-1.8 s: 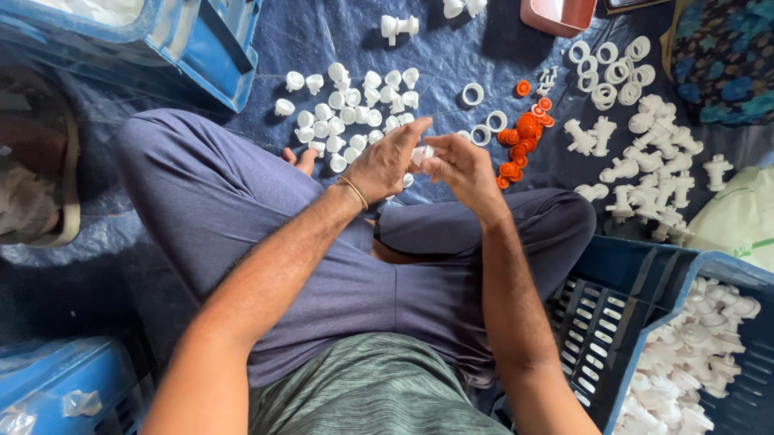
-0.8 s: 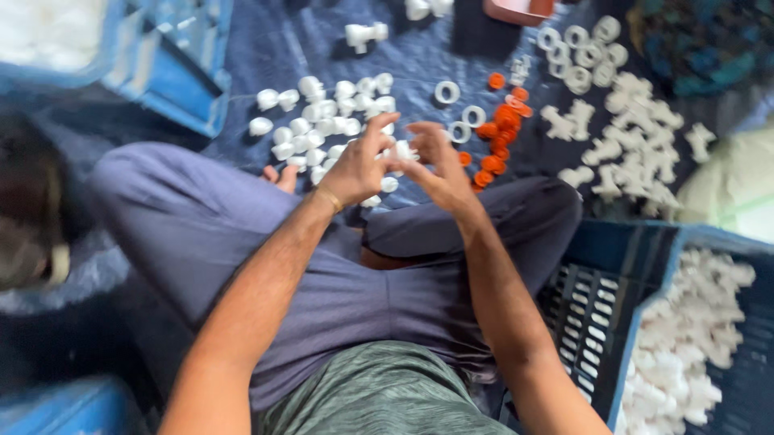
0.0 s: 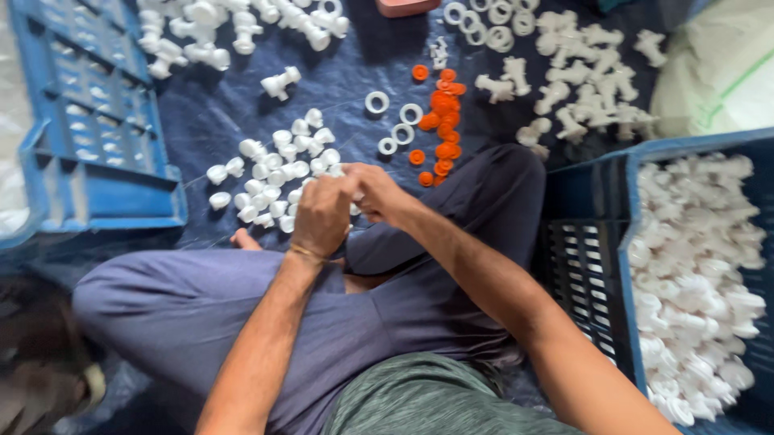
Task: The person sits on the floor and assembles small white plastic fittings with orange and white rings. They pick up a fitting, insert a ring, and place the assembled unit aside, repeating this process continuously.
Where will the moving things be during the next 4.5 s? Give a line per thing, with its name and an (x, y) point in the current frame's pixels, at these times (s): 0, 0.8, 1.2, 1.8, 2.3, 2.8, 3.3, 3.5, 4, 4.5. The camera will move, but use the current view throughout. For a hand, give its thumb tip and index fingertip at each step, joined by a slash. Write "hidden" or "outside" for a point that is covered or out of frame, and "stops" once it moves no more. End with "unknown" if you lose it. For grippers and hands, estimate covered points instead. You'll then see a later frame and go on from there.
white plastic tap fitting: (281, 82) (281, 69) (293, 113) (322, 182) (334, 197) (334, 194) (314, 185) (292, 172) (306, 180) (300, 183)
orange rubber washer: hidden hidden hidden (362, 146) (331, 194) (328, 195) (302, 185) (278, 174) (295, 182) (287, 183)
small white plastic cap: hidden hidden hidden hidden hidden hidden hidden hidden (345, 190) (319, 184)
left hand: (348, 196)/(357, 177) (288, 88)/(278, 55) (311, 121)/(283, 100) (328, 191)/(315, 174) (337, 202)/(330, 185) (341, 198)/(331, 184) (327, 187)/(309, 179) (302, 181)/(288, 163) (319, 184)/(302, 170) (312, 183)/(313, 178)
right hand: (353, 171)/(342, 173) (450, 78)/(451, 78) (409, 74)/(409, 59) (371, 154)/(370, 142) (338, 199)/(336, 188) (334, 207)/(325, 192) (422, 128)/(422, 120) (398, 143)/(396, 135) (344, 195)/(339, 182) (328, 196)/(316, 175)

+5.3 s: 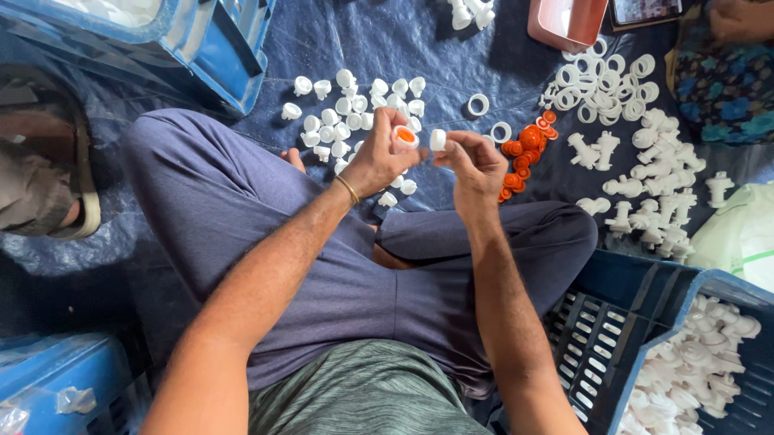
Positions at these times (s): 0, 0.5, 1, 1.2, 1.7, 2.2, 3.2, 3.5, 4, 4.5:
white plastic tap fitting: (403, 139) (415, 166) (417, 154) (420, 154) (423, 151) (425, 161) (421, 187) stops
small white plastic cap: (438, 140) (423, 165) (425, 154) (428, 153) (431, 150) hidden hidden hidden hidden hidden
white plastic threaded ring: (501, 132) (501, 132) (504, 134) (499, 126) (448, 149) (432, 160) (431, 186) hidden hidden hidden
left hand: (429, 149)/(405, 122) (435, 189)/(422, 157) (431, 166)/(428, 146) (436, 168)/(432, 146) (433, 164)/(434, 140) (420, 173)/(430, 128) (428, 192)/(434, 162) (431, 195)/(437, 145) (425, 193)/(436, 143) (419, 191)/(436, 139)
right hand: (450, 143)/(450, 135) (436, 170)/(435, 164) (494, 129)/(504, 120) (495, 127)/(500, 121) (442, 163)/(459, 140) (430, 170)/(433, 147) (428, 189)/(434, 177) (437, 176)/(437, 165) (429, 167)/(432, 173) (432, 158)/(434, 164)

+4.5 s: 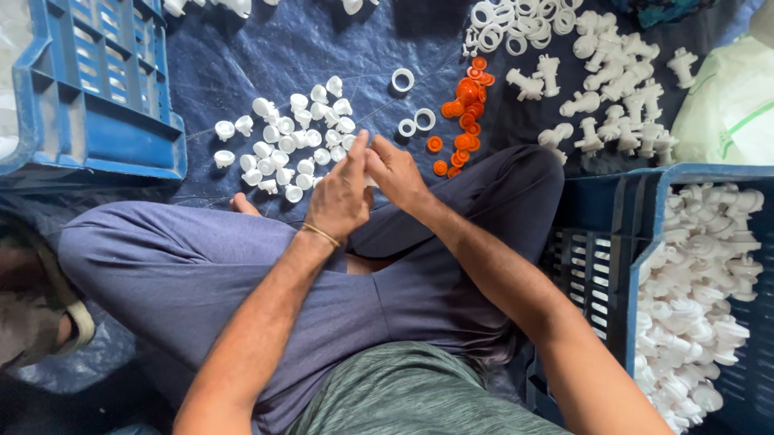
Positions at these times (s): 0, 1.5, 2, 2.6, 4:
handful of white plastic fittings: hidden outside (317, 23) (343, 38) (343, 38)
white plastic tap fitting: hidden hidden (322, 112) (344, 135) (361, 145)
left hand: (365, 187)/(357, 133) (362, 148)/(351, 124) (336, 128)/(314, 95) (365, 137)/(337, 120) (372, 155)/(366, 130)
right hand: (366, 151)/(372, 155) outside (337, 31)/(340, 28) (447, 117)/(452, 95) (368, 145)/(368, 143)

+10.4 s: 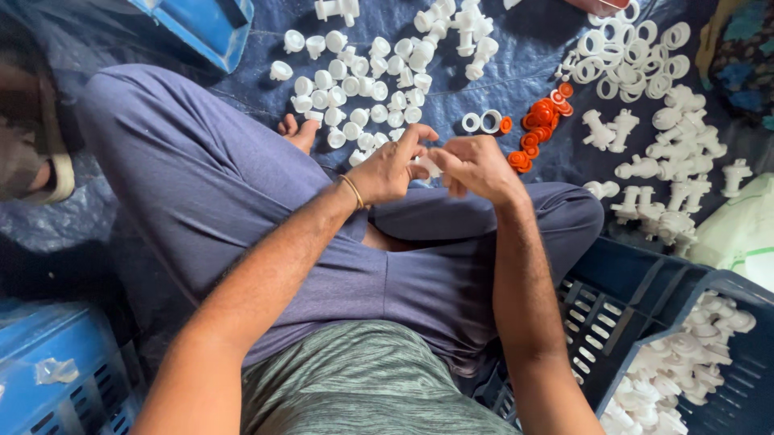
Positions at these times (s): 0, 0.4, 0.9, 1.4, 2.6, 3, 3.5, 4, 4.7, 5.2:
white plastic tap fitting: (422, 164) (419, 139) (419, 143) (416, 150) hidden hidden hidden hidden hidden hidden
white plastic threaded ring: (431, 163) (428, 139) (431, 141) hidden hidden hidden hidden hidden hidden hidden
white plastic tap fitting: (481, 58) (481, 58) (481, 58) (481, 58) (481, 61) (387, 117) (384, 107) (417, 120) (422, 135) (406, 111)
orange rubber washer: hidden hidden hidden hidden hidden hidden hidden (465, 106) (427, 132) (407, 105)
left hand: (426, 170)/(433, 134) (416, 150)/(420, 100) (418, 149)/(419, 100) (418, 166)/(424, 129) (406, 124)/(396, 92) (396, 101)/(392, 92) (404, 113)/(392, 97) (430, 131)/(427, 107) (436, 152)/(440, 124) (419, 121)/(416, 96)
right hand: (434, 154)/(441, 171) (447, 138)/(435, 155) (429, 151)/(431, 135) (427, 143)/(430, 138) (466, 86)/(485, 57) (435, 111)/(436, 100) (521, 116)/(530, 103) (471, 112)/(477, 107) (436, 142)/(437, 139) (448, 113)/(442, 99)

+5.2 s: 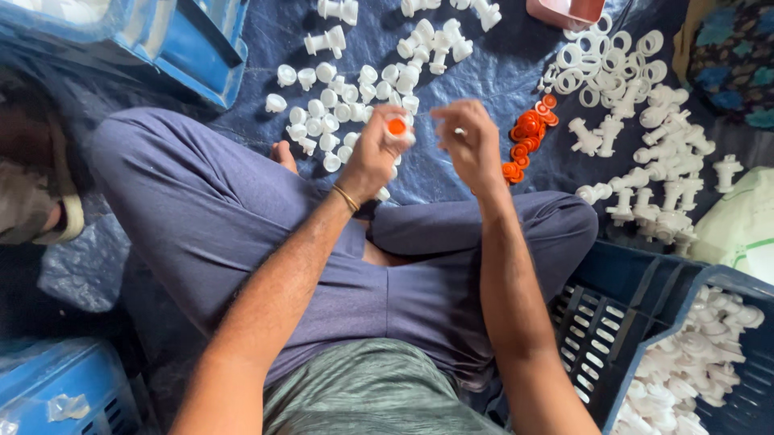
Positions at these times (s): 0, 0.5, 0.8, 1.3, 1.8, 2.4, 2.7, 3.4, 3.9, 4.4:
white plastic tap fitting: (397, 132) (376, 130) (391, 144) (386, 141) (412, 151) (399, 140) (405, 139) (415, 157) (419, 157) (416, 149)
orange rubber washer: (397, 126) (376, 129) (393, 142) (388, 139) hidden hidden hidden hidden hidden hidden
small white plastic cap: hidden (430, 106) (424, 139) (415, 130) (422, 149) (408, 134) (417, 136) hidden hidden hidden
white plastic threaded ring: hidden hidden hidden hidden hidden (476, 145) (468, 143) (423, 154) (427, 157) (421, 150)
left hand: (410, 140)/(405, 117) (402, 129)/(393, 121) (415, 144)/(415, 136) (414, 141)/(407, 137) (434, 168)/(429, 135) (418, 144)/(412, 125) (423, 151)/(418, 123) (412, 164)/(418, 129) (413, 163)/(419, 128) (411, 158)/(409, 118)
right hand: (437, 131)/(430, 118) (429, 108)/(431, 96) (435, 141)/(433, 139) (426, 142)/(427, 132) (436, 156)/(437, 150) (466, 161)/(480, 128) (462, 153)/(459, 125) (425, 157)/(427, 150) (436, 139)/(431, 159) (427, 157)/(429, 154)

